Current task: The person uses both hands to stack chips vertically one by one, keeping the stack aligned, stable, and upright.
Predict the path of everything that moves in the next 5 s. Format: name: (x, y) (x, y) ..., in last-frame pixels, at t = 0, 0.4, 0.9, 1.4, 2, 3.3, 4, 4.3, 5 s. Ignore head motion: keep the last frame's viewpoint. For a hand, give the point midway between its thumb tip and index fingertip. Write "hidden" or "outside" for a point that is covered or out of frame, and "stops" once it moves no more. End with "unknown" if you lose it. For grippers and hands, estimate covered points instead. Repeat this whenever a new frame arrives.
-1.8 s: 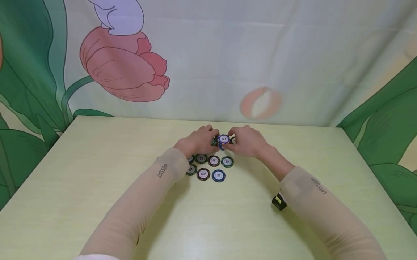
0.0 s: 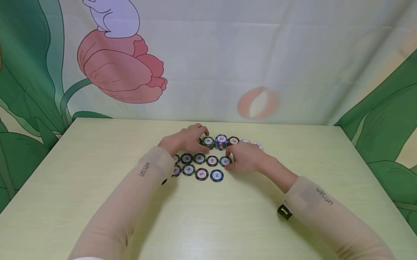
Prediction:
green poker chip: (225, 161) (225, 161) (225, 161) (224, 158) (212, 150) (208, 142) stops
right hand: (220, 159) (220, 160) (221, 160) (221, 156) (210, 150) (206, 144) (205, 142) (205, 142) (209, 153)

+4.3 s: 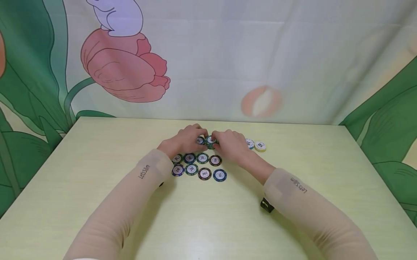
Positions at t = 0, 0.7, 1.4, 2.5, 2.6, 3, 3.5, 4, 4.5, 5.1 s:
blue poker chip: (220, 175) (220, 175) (220, 174) (215, 166) (214, 165) (209, 153) (201, 147) (199, 144) (198, 142) (198, 140)
left hand: (203, 142) (202, 141) (193, 141) stops
right hand: (208, 141) (212, 152) (216, 171) (214, 164) (212, 161) (208, 153) (200, 148) (199, 146) (197, 144) (197, 142)

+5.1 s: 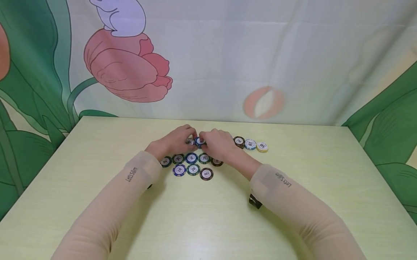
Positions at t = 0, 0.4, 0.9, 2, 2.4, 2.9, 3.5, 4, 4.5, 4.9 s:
brown poker chip: (216, 162) (216, 162) (216, 162) (216, 162) (216, 162) (216, 162) (218, 161) (219, 162) (228, 155) (234, 146)
left hand: (194, 142) (194, 142) (194, 142) (197, 141) (206, 148) (212, 158) (211, 160) (212, 159) (222, 153) (227, 145)
right hand: (199, 143) (199, 142) (206, 139) (233, 142) stops

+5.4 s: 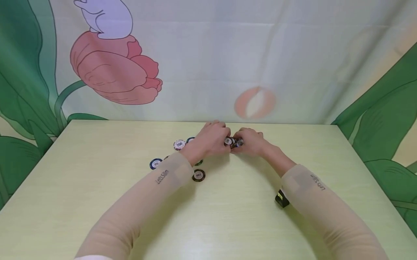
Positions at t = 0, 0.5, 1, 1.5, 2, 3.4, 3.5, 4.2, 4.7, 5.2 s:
brown poker chip: (199, 176) (199, 176) (199, 176) (199, 176) (199, 176) (199, 175) (200, 174) (210, 168) (216, 165) (227, 151)
left hand: (221, 142) (224, 137) (224, 137) (225, 139) (222, 139) (193, 170) (195, 170) (201, 165) (209, 162) (220, 149)

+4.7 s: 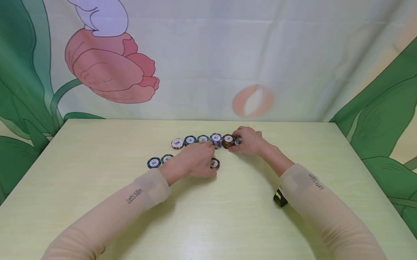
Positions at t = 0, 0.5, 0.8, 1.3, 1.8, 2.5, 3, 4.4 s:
brown poker chip: (214, 164) (225, 149) (228, 144) (228, 141) (228, 140) stops
left hand: (207, 160) (217, 147) (220, 144) (220, 143) (219, 141) (219, 140) (220, 141) (209, 136)

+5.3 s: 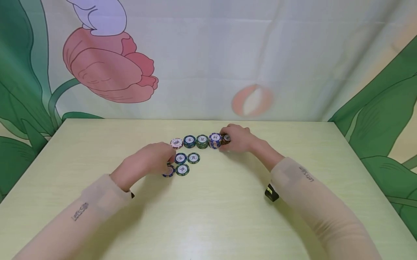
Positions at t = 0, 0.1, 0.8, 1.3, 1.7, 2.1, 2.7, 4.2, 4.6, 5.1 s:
purple poker chip: (169, 171) (169, 171) (168, 171) (176, 167) (188, 158) (198, 148) (208, 139) (214, 137) stops
left hand: (170, 165) (168, 167) (166, 167) (175, 163) (187, 156) (196, 148) (205, 139) stops

